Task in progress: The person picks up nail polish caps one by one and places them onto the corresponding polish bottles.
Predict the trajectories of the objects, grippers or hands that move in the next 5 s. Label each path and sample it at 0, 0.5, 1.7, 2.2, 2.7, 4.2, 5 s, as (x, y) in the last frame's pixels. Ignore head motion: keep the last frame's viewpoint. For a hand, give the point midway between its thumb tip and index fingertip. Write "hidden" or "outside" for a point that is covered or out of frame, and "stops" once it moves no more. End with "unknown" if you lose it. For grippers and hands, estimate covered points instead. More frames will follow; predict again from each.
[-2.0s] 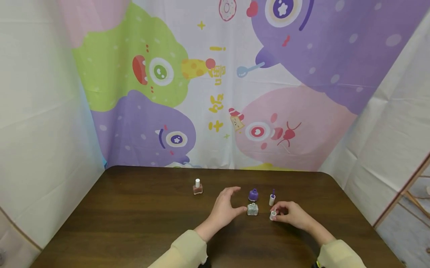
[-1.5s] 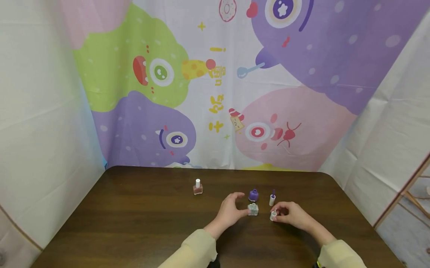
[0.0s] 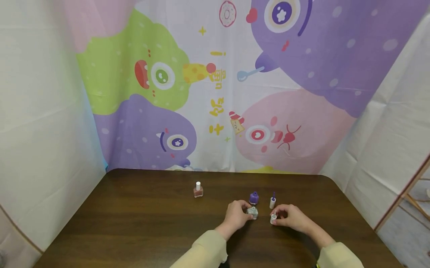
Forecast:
pale grey nail polish bottle: (253, 213) (250, 216) (242, 218) (239, 215) (236, 216) (218, 205) (221, 206)
white nail polish cap with pale brush: (273, 219) (274, 218) (276, 210) (276, 206) (277, 201) (268, 190) (261, 189)
left hand: (248, 209) (246, 212) (239, 213) (236, 211) (234, 211) (217, 201) (218, 202)
right hand: (267, 215) (267, 214) (270, 208) (270, 204) (270, 199) (265, 188) (257, 187)

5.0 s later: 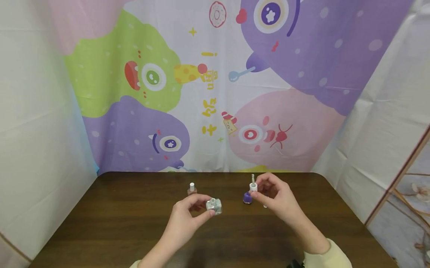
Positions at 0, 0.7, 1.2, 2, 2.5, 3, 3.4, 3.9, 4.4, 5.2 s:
pale grey nail polish bottle: (214, 207) (219, 210) (221, 212) (219, 215) (217, 217) (218, 218) (219, 219) (219, 220) (222, 222) (226, 223)
white nail polish cap with pale brush: (253, 188) (247, 192) (246, 197) (244, 203) (243, 204) (241, 206) (240, 208) (238, 210) (237, 212) (235, 213)
left hand: (212, 203) (217, 206) (219, 208) (219, 211) (218, 212) (219, 213) (219, 215) (220, 215) (223, 216) (225, 216)
right hand: (250, 187) (244, 189) (241, 194) (238, 200) (237, 202) (235, 205) (233, 207) (231, 209) stops

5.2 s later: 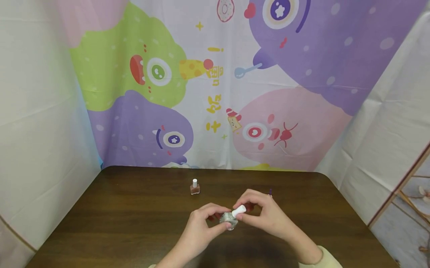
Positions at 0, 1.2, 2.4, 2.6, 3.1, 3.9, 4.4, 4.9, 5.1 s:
right hand: (233, 208) (232, 208) (230, 202) (230, 198) (231, 200) (232, 203) stops

